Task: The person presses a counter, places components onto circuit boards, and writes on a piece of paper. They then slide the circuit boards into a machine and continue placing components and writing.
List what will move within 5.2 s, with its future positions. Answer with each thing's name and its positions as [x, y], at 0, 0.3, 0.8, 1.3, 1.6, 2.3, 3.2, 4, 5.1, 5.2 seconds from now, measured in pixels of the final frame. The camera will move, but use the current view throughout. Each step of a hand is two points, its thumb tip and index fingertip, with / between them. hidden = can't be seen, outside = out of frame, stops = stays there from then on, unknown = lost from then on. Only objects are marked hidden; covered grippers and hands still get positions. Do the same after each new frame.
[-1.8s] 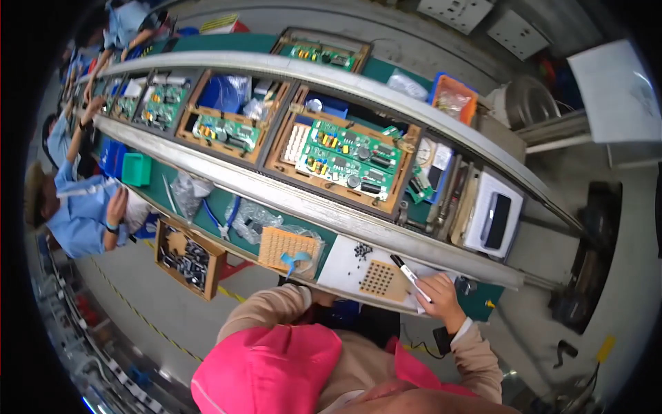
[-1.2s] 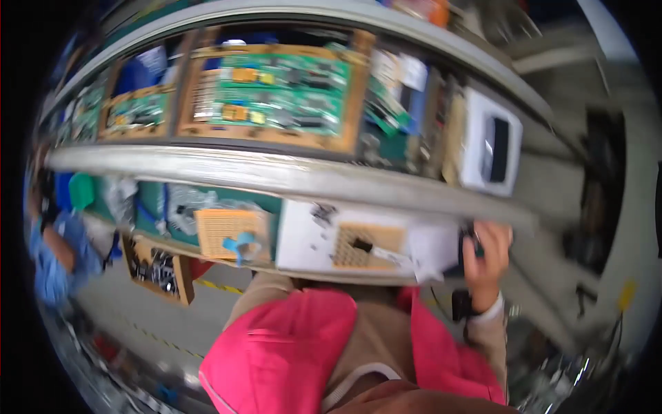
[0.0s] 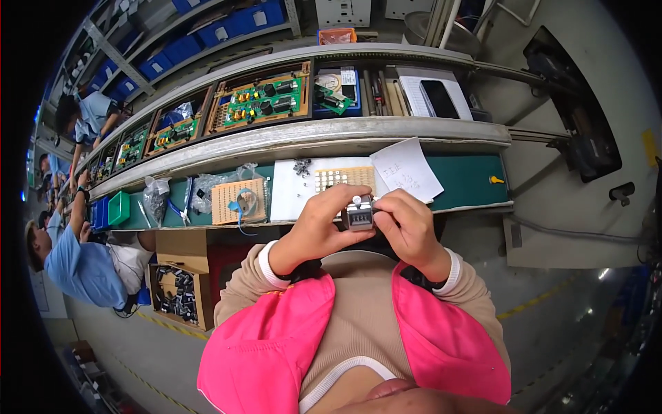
metal tally counter: [359, 213] [367, 211] [346, 204] [329, 199] [334, 193] [355, 190] [354, 191] [464, 181] [453, 185] [454, 184]
wooden carrier with two circuit boards: [259, 99] [259, 99] [259, 99] [259, 99] [259, 99] [259, 99] [259, 99] [263, 104] [346, 90] [347, 90]
left hand: [369, 231]/[369, 191] [373, 225]/[377, 188] [349, 217]/[349, 180] [325, 213]/[323, 172] [341, 210]/[335, 169] [360, 203]/[362, 164] [358, 207]/[354, 174] [224, 135]/[219, 126] [295, 126]/[299, 111] [286, 120]/[288, 105]
right hand: [379, 211]/[378, 204] [377, 209]/[378, 211] [353, 200]/[357, 203] [333, 193]/[334, 200] [343, 186]/[345, 185] [366, 182]/[367, 199] [352, 207]/[343, 162] [463, 186]/[468, 157] [454, 187]/[457, 163] [454, 187]/[457, 163]

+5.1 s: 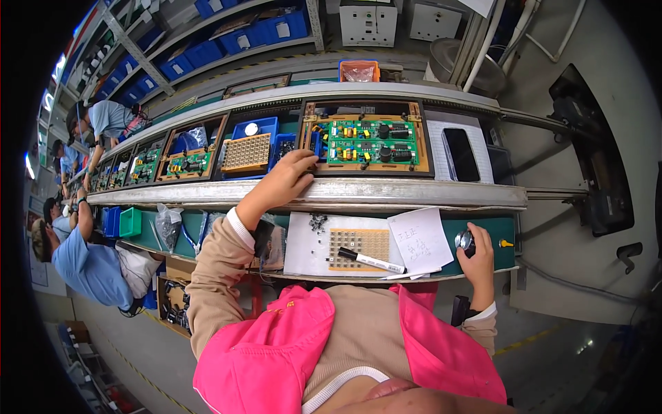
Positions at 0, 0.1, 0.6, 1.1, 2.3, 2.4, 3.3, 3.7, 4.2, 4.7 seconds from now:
left hand: [312, 178]/[316, 161] [302, 171]/[305, 154] [285, 202]/[287, 184] [283, 200]/[282, 179] [356, 166]/[366, 151] [352, 164]/[364, 152] [338, 143]/[360, 130] [369, 138]/[387, 127] [376, 138]/[398, 130] [385, 132]/[395, 125]

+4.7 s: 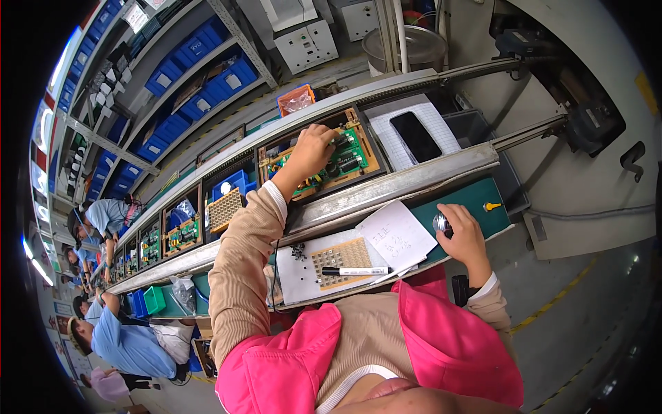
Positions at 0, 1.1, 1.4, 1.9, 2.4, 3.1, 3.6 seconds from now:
black cylindrical capacitor: hidden [358, 235] [366, 197] [379, 188] [377, 189] [351, 134] [342, 142]
left hand: [331, 148]/[338, 137] [347, 243]/[360, 235] [313, 248]/[321, 232] [266, 271]/[272, 258] [269, 266]/[276, 255] [264, 282]/[259, 274] [259, 286]/[252, 280]
right hand: [444, 230]/[442, 207] [365, 251]/[348, 222] [374, 203]/[366, 190] [384, 187]/[379, 176] [385, 191]/[379, 180] [362, 138]/[354, 129] [351, 142]/[343, 135]

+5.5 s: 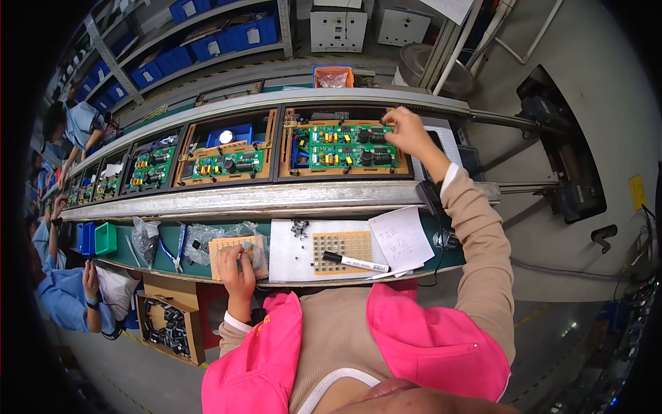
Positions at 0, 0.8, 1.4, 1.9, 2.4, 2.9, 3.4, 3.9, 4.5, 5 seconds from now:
wooden carrier with two circuit boards: [344, 143] [344, 143] [344, 143] [343, 143] [366, 141] [408, 143] [407, 144] [407, 144] [409, 142] [428, 143]
right hand: [390, 132]/[389, 125] [379, 160]/[378, 153] [383, 160]/[378, 153] [405, 158]/[407, 151] [431, 157]/[433, 153] [471, 160]/[473, 158] [453, 235]/[456, 230] [449, 224]/[452, 216] [350, 152]/[367, 139] [376, 147]/[389, 144]

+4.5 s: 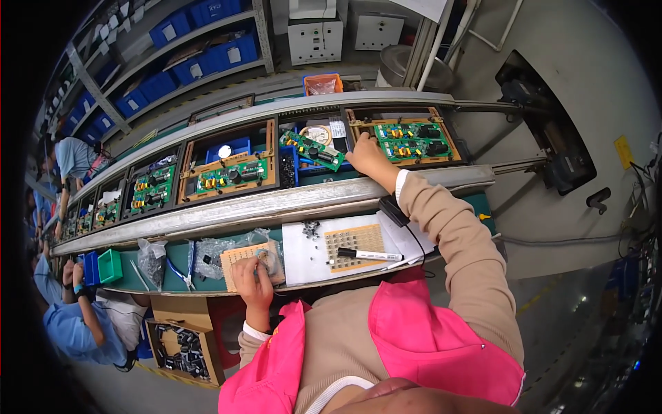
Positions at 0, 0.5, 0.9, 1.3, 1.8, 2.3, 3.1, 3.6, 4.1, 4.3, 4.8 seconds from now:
wooden carrier with two circuit boards: [403, 138] [420, 136] [442, 137] [462, 135] [499, 136] [520, 134] stops
wooden carrier with one circuit board: [229, 161] [229, 161] [229, 161] [229, 161] [229, 161] [229, 161] [229, 161] [233, 163] [334, 146] [358, 143] [359, 144]
right hand: [349, 153]/[363, 140] [372, 146]/[384, 142] [399, 145]/[409, 141] [421, 144]/[430, 140] [460, 144]/[469, 141] [487, 143]/[494, 140] [383, 167]/[376, 158] [301, 190]/[284, 180] [409, 172]/[401, 167] [431, 172]/[426, 168] [400, 249]/[398, 243]

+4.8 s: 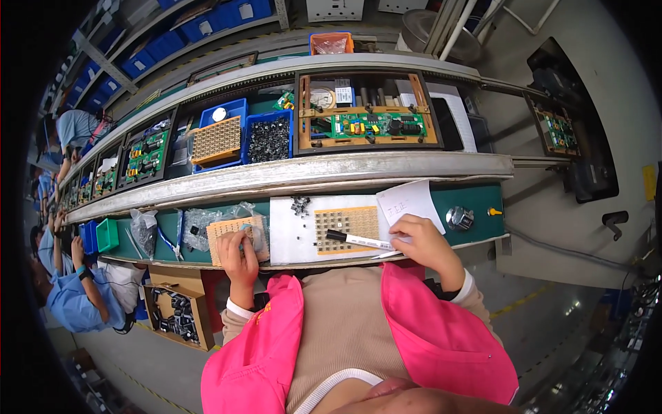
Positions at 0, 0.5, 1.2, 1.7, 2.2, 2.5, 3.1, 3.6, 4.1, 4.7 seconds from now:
white marker with black cap: [360, 240] [360, 240] [360, 240] [360, 240] [360, 240] [360, 240] [360, 240] [357, 239] [461, 200] [448, 207]
black carrier with two circuit boards: [146, 153] [146, 153] [205, 136] [215, 133] [223, 130] [222, 129] [232, 130] [228, 127] stops
thin white pen: [398, 253] [398, 253] [398, 253] [398, 253] [398, 253] [398, 253] [398, 253] [398, 253] [398, 253] [417, 208]
left hand: [245, 238]/[244, 233] [239, 240]/[236, 233] [179, 176]/[166, 169] [185, 170]/[173, 163] [176, 163]/[165, 157] [167, 160]/[164, 157] [171, 160]/[169, 152] [168, 160]/[165, 153] stops
right hand: [396, 239]/[395, 232] [452, 211]/[457, 197] [458, 215]/[466, 199] unknown

